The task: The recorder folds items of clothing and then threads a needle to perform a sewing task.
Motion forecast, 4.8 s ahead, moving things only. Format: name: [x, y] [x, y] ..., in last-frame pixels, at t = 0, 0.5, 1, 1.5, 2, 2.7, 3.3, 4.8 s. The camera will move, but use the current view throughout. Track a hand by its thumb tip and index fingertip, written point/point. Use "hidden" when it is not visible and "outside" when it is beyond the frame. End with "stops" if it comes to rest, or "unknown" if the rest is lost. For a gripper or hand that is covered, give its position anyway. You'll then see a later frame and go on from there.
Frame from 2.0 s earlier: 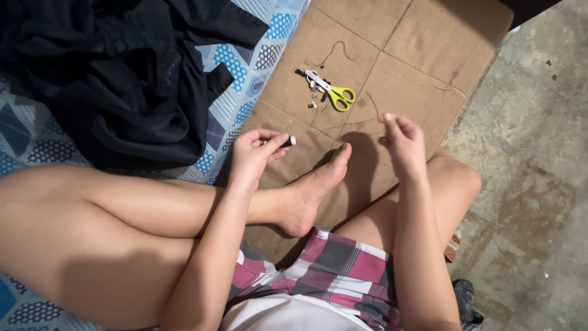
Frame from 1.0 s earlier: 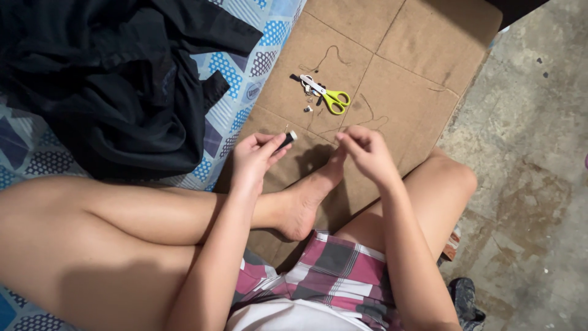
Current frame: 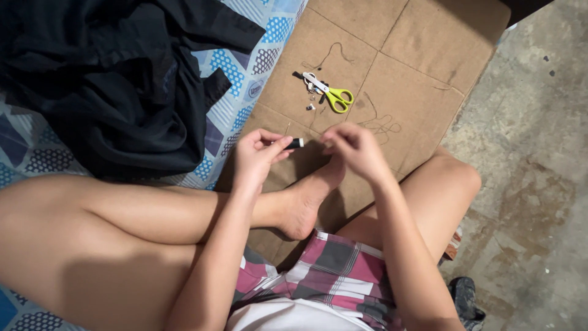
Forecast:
black thread spool: [294, 143] [289, 141] [295, 146] [285, 138] [291, 142] [290, 139] [277, 133] [285, 150]
yellow-green handled scissors: [330, 93] [330, 93] [330, 93] [330, 93] [330, 93] [330, 93] [330, 93] [344, 96]
length of black thread: [375, 127] [357, 124] [370, 129] [361, 124] [376, 127] [377, 132] [360, 126] [366, 146]
left hand: [285, 139]/[281, 138] [283, 139]/[276, 139] [288, 142]/[283, 141] [278, 136]/[272, 136] [282, 140]/[278, 138] [282, 138]/[276, 137] [271, 134]/[265, 134] [282, 146]/[274, 146]
right hand: [328, 138]/[323, 138] [376, 123]/[378, 116] [319, 142]/[314, 143] [383, 122]/[400, 98] [328, 138]/[324, 141] [330, 137]/[332, 102] [386, 113]/[379, 114] [348, 116]/[343, 111]

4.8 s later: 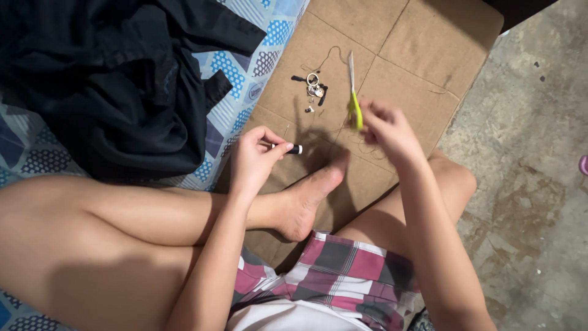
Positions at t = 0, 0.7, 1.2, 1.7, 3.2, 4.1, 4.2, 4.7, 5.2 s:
black thread spool: [291, 149] [288, 149] [286, 150] [291, 169] hidden hidden hidden hidden hidden
yellow-green handled scissors: [355, 97] [319, 164] [318, 166] [333, 139] [340, 87] stops
length of black thread: [373, 147] [377, 134] [375, 134] [382, 136] [384, 143] [376, 136] [374, 133] [344, 140] [348, 142]
left hand: [289, 145]/[281, 145] [289, 145]/[281, 141] [288, 148]/[274, 129] [292, 163]/[282, 150] [307, 150]/[311, 152] [317, 137]/[320, 133] [321, 142]/[325, 137] [328, 150]/[331, 144] [328, 151]/[330, 144]
right hand: [356, 116]/[351, 111] [329, 171]/[323, 175] [328, 179]/[323, 177] [340, 147]/[330, 147] [320, 146]/[321, 140] [330, 156]/[330, 148] [340, 146]/[337, 138] [352, 135]/[352, 136] [358, 135]/[357, 138]

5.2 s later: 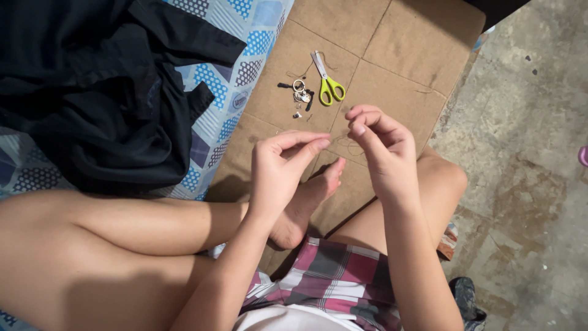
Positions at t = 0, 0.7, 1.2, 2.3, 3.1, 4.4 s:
length of black thread: [342, 137] [332, 138] [328, 134] [339, 139] [348, 144] [350, 130]
left hand: [321, 146]/[324, 139] [322, 145]/[325, 132] [319, 138]/[320, 129] [332, 146]/[337, 133] [144, 34]/[147, 43] [183, 25]/[178, 32]
right hand: [352, 130]/[351, 133] [339, 140]/[335, 137] [355, 144]/[332, 136] [349, 139]/[343, 140] [349, 138]/[348, 139] [355, 135]/[352, 137]

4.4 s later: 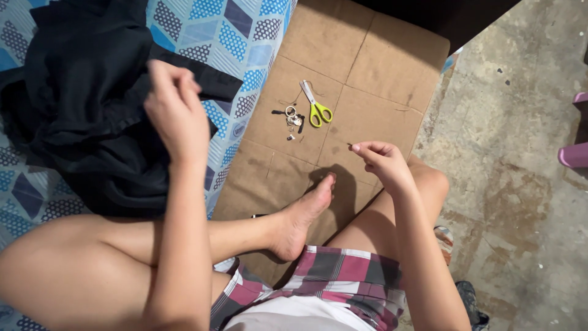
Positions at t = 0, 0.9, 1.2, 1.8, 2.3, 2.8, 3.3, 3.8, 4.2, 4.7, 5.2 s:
length of black thread: [345, 144] [337, 139] [332, 132] [280, 140] [281, 140] [295, 142] [313, 139] [318, 141] [312, 145] stops
left hand: [188, 74]/[185, 80] [280, 117]/[276, 117] [249, 114]/[244, 115] [270, 132]/[266, 132] [269, 142]/[265, 141] [268, 147]/[265, 146] [249, 143]/[245, 142] [247, 144]/[244, 144] [248, 144]/[244, 144] [246, 145]/[242, 145] [235, 141]/[231, 141]
right hand: [355, 149]/[353, 151] [368, 145]/[361, 143] [383, 140]/[378, 139] [304, 146]/[293, 147] [310, 131]/[303, 136] [338, 123]/[332, 126] [388, 125]/[384, 123] [409, 130]/[405, 128] [399, 129]/[398, 127] [355, 154]/[357, 149] [390, 138]/[385, 138]

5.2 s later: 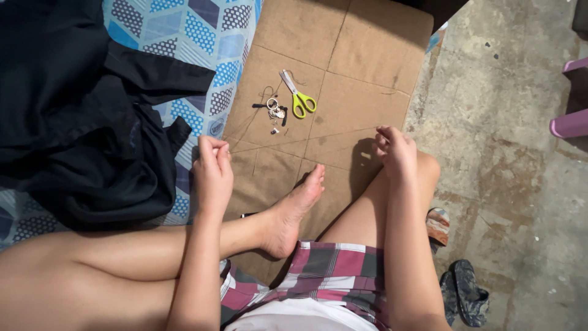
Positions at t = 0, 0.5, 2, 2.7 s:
length of black thread: [303, 140] [311, 131] [312, 150] [318, 153]
left hand: [225, 146]/[221, 146] [236, 148]/[232, 147] [306, 157]/[307, 147] [313, 159]/[311, 153]
right hand: [385, 128]/[380, 129] [407, 115]/[405, 118] [318, 159]/[319, 146] [322, 160]/[314, 155]

